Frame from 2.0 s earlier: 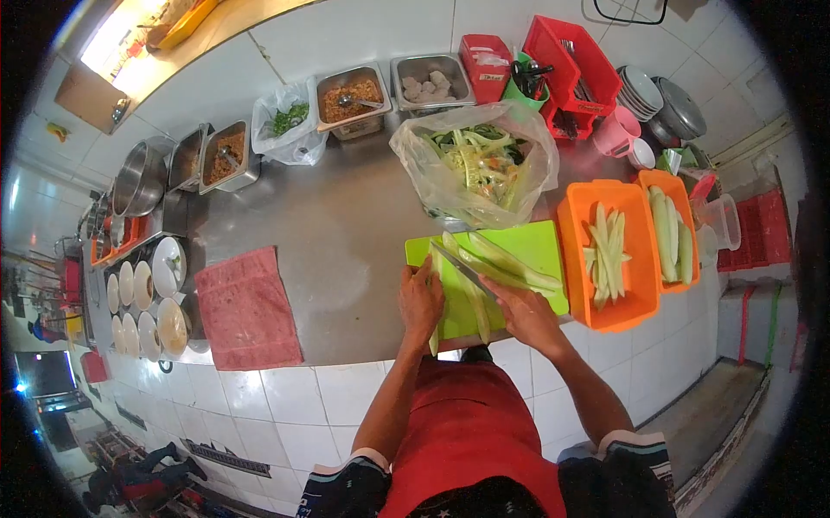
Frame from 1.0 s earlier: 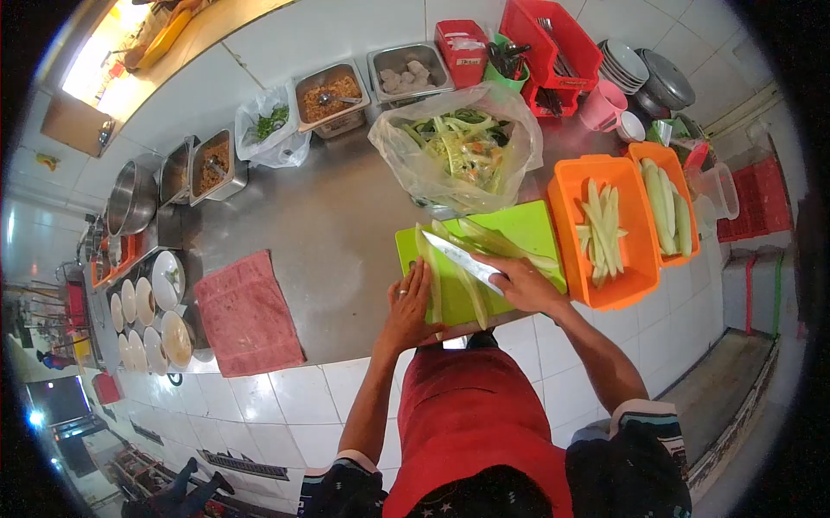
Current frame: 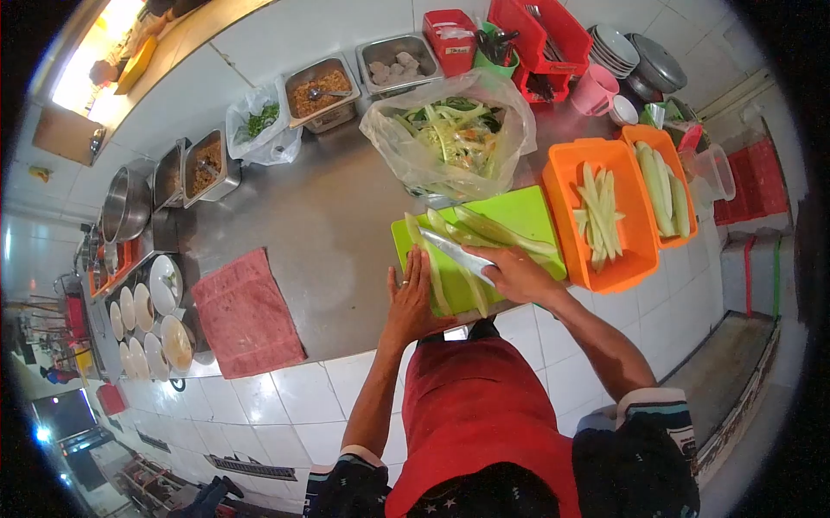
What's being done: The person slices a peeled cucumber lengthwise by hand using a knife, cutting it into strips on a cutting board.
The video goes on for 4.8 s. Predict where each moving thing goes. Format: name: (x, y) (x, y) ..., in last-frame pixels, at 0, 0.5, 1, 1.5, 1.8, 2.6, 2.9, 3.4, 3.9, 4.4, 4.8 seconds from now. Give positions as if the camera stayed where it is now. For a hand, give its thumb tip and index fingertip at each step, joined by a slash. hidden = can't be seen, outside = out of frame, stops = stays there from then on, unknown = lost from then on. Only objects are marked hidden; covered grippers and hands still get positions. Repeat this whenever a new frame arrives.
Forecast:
kitchen knife with green handle: (473, 263) (470, 273) (471, 278) (473, 290) (476, 307) (492, 333) (508, 343) (518, 297) (464, 257) (457, 254) (460, 266)
right hand: (486, 269)/(467, 245) (488, 286)/(470, 261) (489, 294)/(472, 267) (491, 307)/(475, 280) (495, 324)/(480, 296) (517, 354)/(501, 325) (530, 360)/(516, 332) (543, 330)/(533, 297) (486, 280)/(470, 249) (484, 273)/(463, 246) (479, 284)/(463, 257)

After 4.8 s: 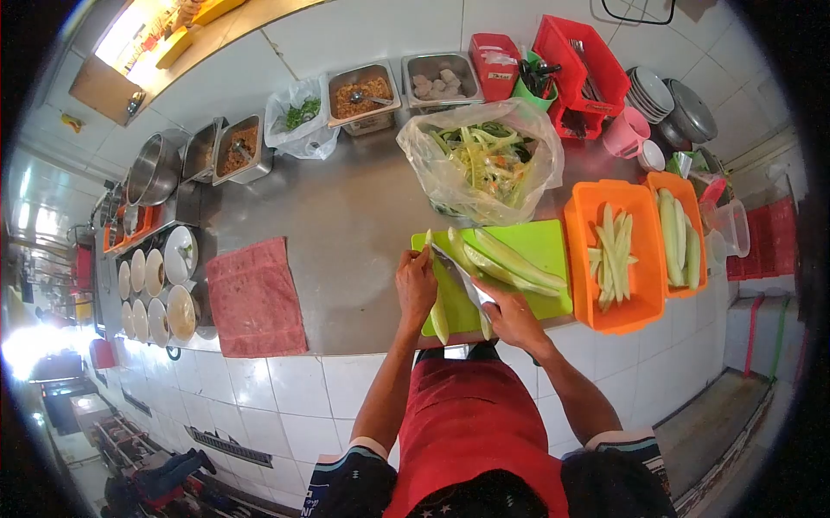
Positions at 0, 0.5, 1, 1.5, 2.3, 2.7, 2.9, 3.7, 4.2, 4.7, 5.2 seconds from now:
kitchen knife with green handle: (472, 286) (471, 294) (472, 302) (476, 292) (480, 306) (484, 319) (484, 322) (493, 354) stops
left hand: (427, 261)/(427, 246) (427, 266)/(427, 249) (434, 298)/(424, 264) (449, 342)/(432, 270) (448, 340)/(433, 277) (452, 336)/(433, 278) (452, 335)/(434, 278) (450, 336)/(432, 278) (446, 328)/(450, 291) (446, 327)/(449, 293) (442, 302)/(444, 292)
right hand: (487, 307)/(476, 278) (486, 312)/(474, 284) (483, 315)/(471, 286) (488, 306)/(475, 279) (493, 318)/(479, 291) (497, 331)/(483, 302) (499, 336)/(485, 309) (508, 369)/(497, 342) (511, 373)/(500, 346) stops

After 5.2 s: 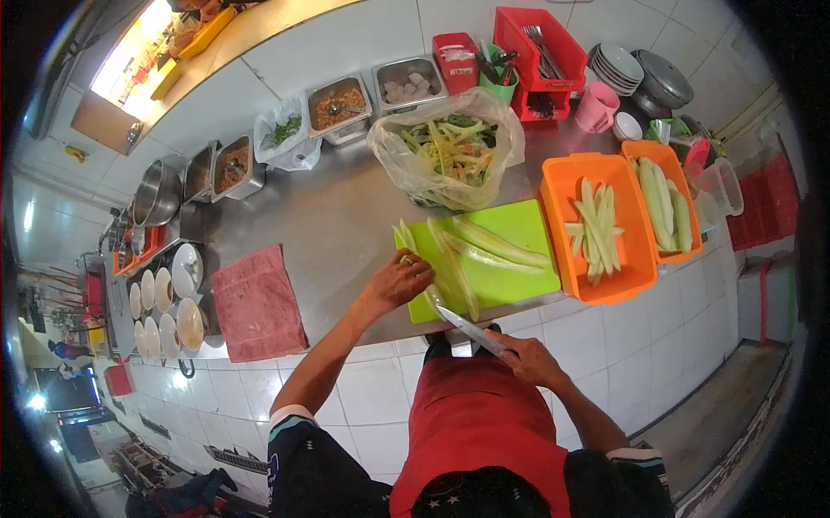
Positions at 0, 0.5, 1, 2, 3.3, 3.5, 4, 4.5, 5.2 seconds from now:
kitchen knife with green handle: (482, 338) (476, 331) (533, 295) (539, 294) (469, 244) (467, 245) (468, 245) (471, 257) (470, 260)
peeled cucumber wedge: (455, 268) (455, 268) (455, 268) (446, 259) (431, 271) stops
thin cucumber core strip: (411, 265) (430, 99) hidden hidden hidden hidden hidden hidden hidden
left hand: (426, 288)/(428, 279) (430, 115)/(425, 101) (425, 273)/(405, 260) (453, 270)/(427, 250) (429, 252)/(419, 235) (428, 252)/(419, 234) (428, 253)/(419, 235) (428, 249)/(421, 232) (427, 265)/(417, 246)
right hand: (502, 354)/(490, 330) (509, 358)/(491, 334) (557, 332)/(552, 300) (555, 324)/(556, 291) (503, 271)/(473, 236) (500, 264)/(472, 234) (492, 259)/(472, 236) (489, 270)/(471, 247) (482, 271)/(466, 248)

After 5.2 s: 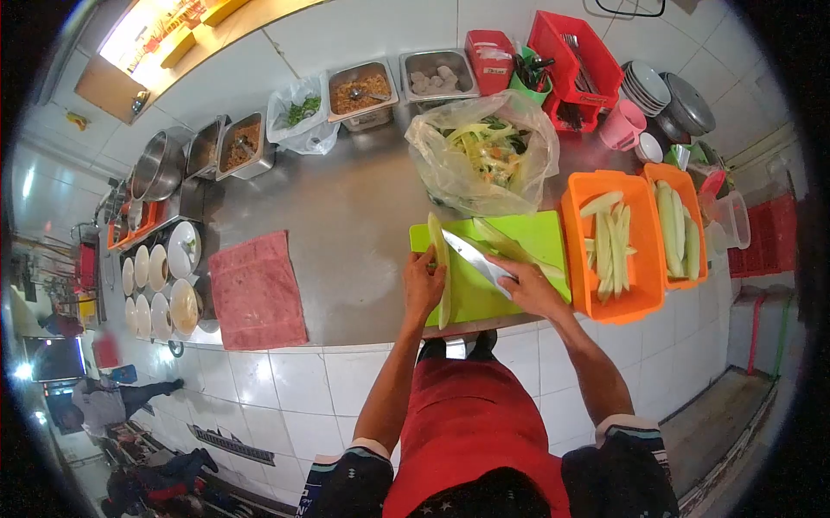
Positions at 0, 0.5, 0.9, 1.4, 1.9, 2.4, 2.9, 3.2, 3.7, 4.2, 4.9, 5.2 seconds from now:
kitchen knife with green handle: (489, 268) (491, 275) (487, 277) (487, 277) (489, 283) (488, 284) (486, 282) (491, 291) (500, 310) (503, 327) (516, 343) (540, 330)
left hand: (442, 267)/(432, 247) (442, 267)/(434, 247) (444, 309)/(438, 276) (460, 326)/(443, 283) (453, 308)/(438, 268) (458, 326)/(438, 267) (460, 326)/(442, 267) (459, 326)/(443, 265) (458, 325)/(445, 266) (458, 325)/(446, 266) (457, 325)/(445, 264) (448, 295)/(461, 274)
right hand: (500, 280)/(486, 255) (503, 288)/(489, 263) (506, 293)/(491, 267) (503, 291)/(490, 267) (501, 294)/(487, 268) (501, 295)/(487, 270) (498, 294)/(485, 269) (505, 303)/(492, 277) (514, 324)/(501, 299) (522, 342)/(508, 319) (534, 356)/(520, 334) (561, 355)/(553, 328)

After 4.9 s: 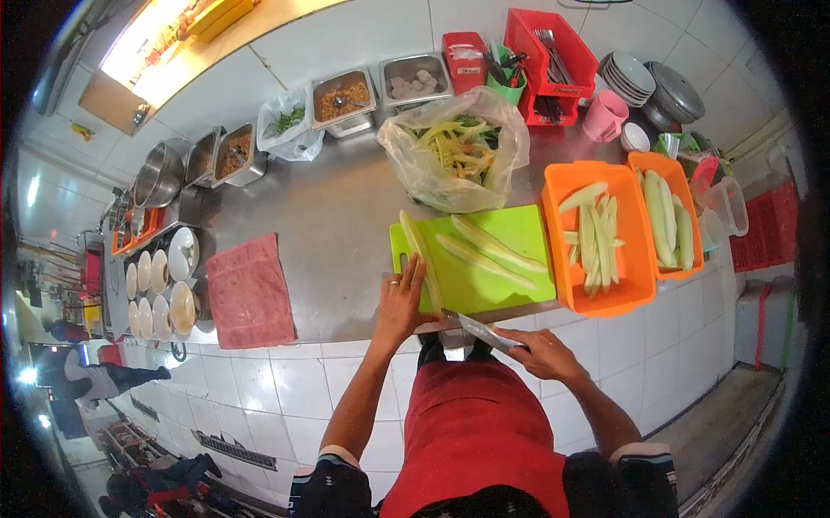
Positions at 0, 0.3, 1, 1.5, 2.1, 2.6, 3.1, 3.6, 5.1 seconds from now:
kitchen knife with green handle: (494, 338) (517, 323) (489, 290) (453, 263) (458, 271) (455, 261) (451, 268) (457, 277) (471, 305)
peeled cucumber wedge: (423, 262) (426, 264) (421, 280) (423, 280) (421, 281) (418, 270) stops
left hand: (438, 321)/(422, 260) (428, 291)/(440, 271) (420, 257)/(415, 246) (416, 249)/(410, 237) (414, 247)/(410, 235) (408, 233)/(406, 226) (408, 234)/(405, 228) (422, 277)/(406, 249) (434, 321)/(412, 263)
right hand: (514, 350)/(499, 328) (540, 349)/(530, 321) (507, 313)/(499, 284) (471, 281)/(458, 254) (471, 284)/(458, 258) (465, 273)/(452, 250) (461, 282)/(450, 256) (467, 289)/(455, 263) (489, 320)/(474, 296)

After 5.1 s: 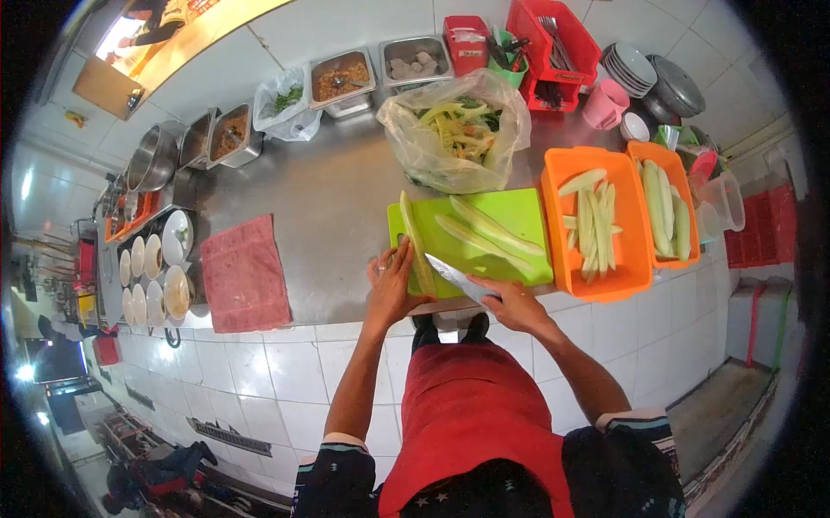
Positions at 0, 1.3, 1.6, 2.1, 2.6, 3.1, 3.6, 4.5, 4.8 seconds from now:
kitchen knife with green handle: (469, 286) (476, 317) (472, 318) (471, 318) (477, 324) (514, 305) (546, 306) (558, 303) (506, 271)
peeled cucumber wedge: (482, 245) (482, 245) (482, 245) (482, 245) (482, 245) (482, 245) (482, 245) (472, 252) (447, 252)
thin cucumber core strip: hidden hidden hidden (409, 244) (391, 195) (435, 108) hidden hidden hidden
left hand: (431, 303)/(410, 244) (430, 299)/(410, 243) (432, 282)/(412, 248) (412, 270)/(406, 265) (387, 217)/(388, 209) (392, 137)/(387, 130) (422, 259)/(409, 244) (468, 263)/(481, 256) (441, 263)/(455, 251)
right hand: (487, 302)/(472, 278) (498, 333)/(484, 308) (496, 335)/(483, 311) (495, 336)/(483, 311) (501, 342)/(489, 316) (531, 339)/(526, 308) (550, 336)/(551, 305) (565, 328)/(566, 295) (523, 301)/(521, 272)

